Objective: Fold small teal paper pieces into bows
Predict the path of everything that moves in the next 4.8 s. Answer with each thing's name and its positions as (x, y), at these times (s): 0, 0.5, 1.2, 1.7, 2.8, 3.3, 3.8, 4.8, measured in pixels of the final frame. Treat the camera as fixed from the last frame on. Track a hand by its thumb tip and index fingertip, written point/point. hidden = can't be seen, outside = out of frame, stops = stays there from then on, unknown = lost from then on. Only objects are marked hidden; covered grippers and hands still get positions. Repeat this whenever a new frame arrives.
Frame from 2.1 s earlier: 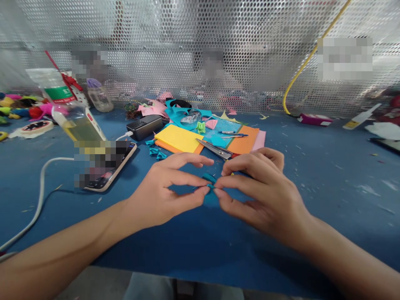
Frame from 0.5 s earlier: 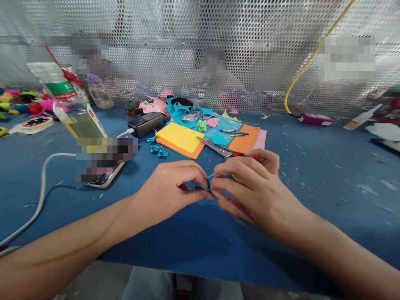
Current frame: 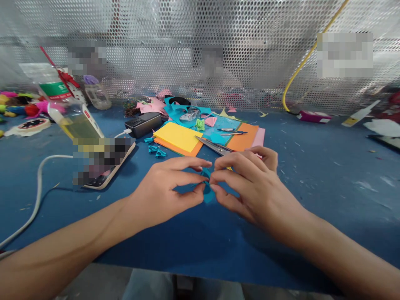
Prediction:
small teal paper piece: (208, 185) (205, 188) (196, 213) (199, 209) (204, 209) (205, 208) (205, 206) (205, 184)
left hand: (202, 184)/(209, 187) (206, 192)/(203, 194) (202, 204)/(198, 195) (198, 206)/(198, 207) (199, 206)/(197, 211) (200, 206)/(197, 211) (199, 206)/(196, 210) (198, 181)/(201, 184)
right hand: (215, 181)/(212, 182) (215, 183)/(207, 188) (203, 200)/(201, 199) (205, 199)/(202, 200) (209, 200)/(201, 203) unknown

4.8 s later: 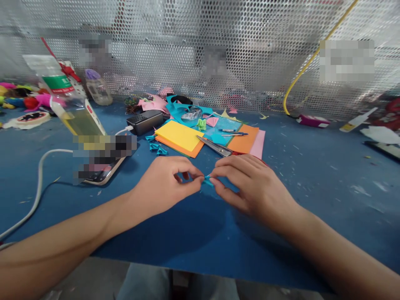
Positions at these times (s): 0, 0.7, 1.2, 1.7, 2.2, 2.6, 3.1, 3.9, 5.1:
small teal paper piece: (208, 182) (208, 180) (210, 177) (210, 178) (209, 174) (210, 175) (209, 174) (209, 176) (208, 177)
left hand: (200, 179)/(203, 183) (205, 182)/(208, 189) (205, 180)/(209, 187) (204, 179)/(208, 185) (202, 176)/(205, 181) (203, 177)/(204, 181) (203, 175)/(205, 184) (205, 176)/(207, 181) (202, 178)/(204, 182)
right hand: (214, 182)/(211, 177) (214, 184)/(210, 187) (217, 183)/(215, 184) (219, 180)/(217, 182) (222, 176)/(221, 180) (221, 178)/(221, 180) (219, 179)/(219, 179) (221, 180)/(216, 182) (218, 180)/(214, 184)

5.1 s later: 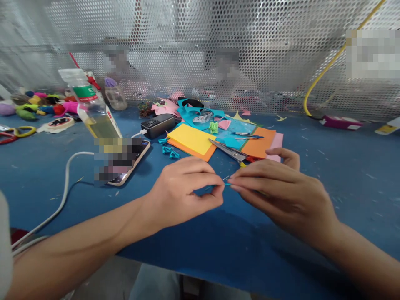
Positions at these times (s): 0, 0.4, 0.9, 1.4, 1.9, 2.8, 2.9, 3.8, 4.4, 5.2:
left hand: (220, 182)/(222, 187) (222, 182)/(223, 178) (223, 187)/(225, 188) (224, 188)/(224, 188) (224, 188)/(221, 190) (221, 186)/(230, 179) (222, 185)/(230, 183) (227, 183)/(223, 175) (224, 185)/(226, 185) (227, 192)/(218, 191)
right hand: (238, 185)/(233, 189) (232, 180)/(234, 182) (234, 185)/(231, 189) (235, 184)/(232, 188) (234, 186)/(234, 191) (234, 185)/(235, 187) (235, 184)/(235, 188) (235, 183)/(228, 179) (234, 184)/(233, 188) (233, 199)/(225, 196)

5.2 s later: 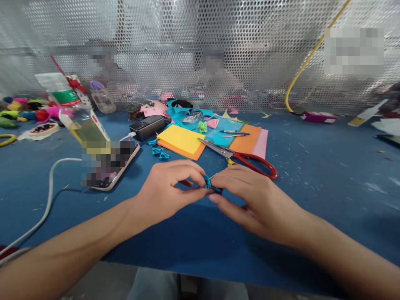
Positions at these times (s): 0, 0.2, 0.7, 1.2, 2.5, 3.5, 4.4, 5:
small teal paper piece: (209, 183) (208, 180) (212, 174) (212, 169) (219, 169) (217, 174) (215, 173) (210, 194)
left hand: (210, 190)/(202, 189) (207, 183)/(201, 175) (212, 187)/(209, 165) (210, 180)/(206, 166) (207, 181)/(210, 185) (208, 183)/(210, 186) (212, 180)/(206, 184) (211, 185)/(209, 186)
right hand: (215, 196)/(208, 194) (215, 190)/(206, 190) (214, 182)/(208, 179) (210, 183)/(211, 166) (211, 178)/(214, 184) (208, 187)/(213, 185) (208, 188)/(217, 157) (208, 184)/(209, 189)

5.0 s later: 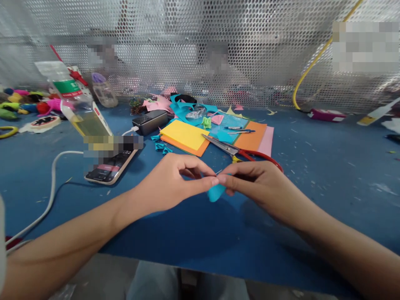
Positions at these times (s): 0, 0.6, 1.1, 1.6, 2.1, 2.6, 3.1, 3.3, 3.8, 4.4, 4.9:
small teal paper piece: (216, 191) (207, 198) (206, 198) (207, 197) (207, 196) (207, 197) (207, 197) (207, 193) (219, 170) (218, 174) (219, 177)
left hand: (219, 181)/(215, 182) (205, 189)/(204, 190) (203, 190)/(203, 195) (202, 192)/(199, 199) (200, 192)/(197, 198) (200, 191)/(194, 199) (204, 188)/(203, 191) (209, 185)/(206, 188) (212, 173)/(214, 171) (214, 176)/(218, 177) (215, 178)/(221, 181)
right hand: (215, 180)/(215, 186) (213, 189)/(207, 189) (214, 190)/(209, 193) (213, 190)/(211, 189) (217, 191)/(214, 191) (219, 192)/(217, 196) (216, 188)/(215, 190) (217, 184)/(218, 185) (221, 173)/(219, 168) (221, 178)/(218, 177) (225, 181)/(218, 182)

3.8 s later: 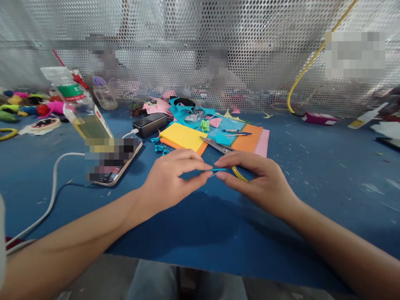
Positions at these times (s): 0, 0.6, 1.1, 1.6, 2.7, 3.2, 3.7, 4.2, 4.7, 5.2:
small teal paper piece: (217, 170) (216, 174) (217, 177) (216, 179) (220, 169) (218, 173) (218, 176) (217, 181) (214, 186) (219, 177)
left hand: (210, 173)/(213, 171) (212, 176)/(216, 177) (213, 177)/(219, 180) (213, 179)/(218, 182) (212, 173)/(215, 168) (214, 174)/(218, 172) (213, 177)/(221, 174) (214, 178)/(218, 177) (213, 177)/(217, 180) (213, 177)/(215, 177)
right hand: (219, 173)/(217, 168) (219, 178)/(216, 176) (223, 181)/(216, 182) (221, 182)/(217, 183) (228, 170)/(227, 169) (222, 174)/(220, 174) (223, 176)/(223, 178) (222, 177)/(223, 180) (219, 181)/(218, 183) (224, 175)/(224, 178)

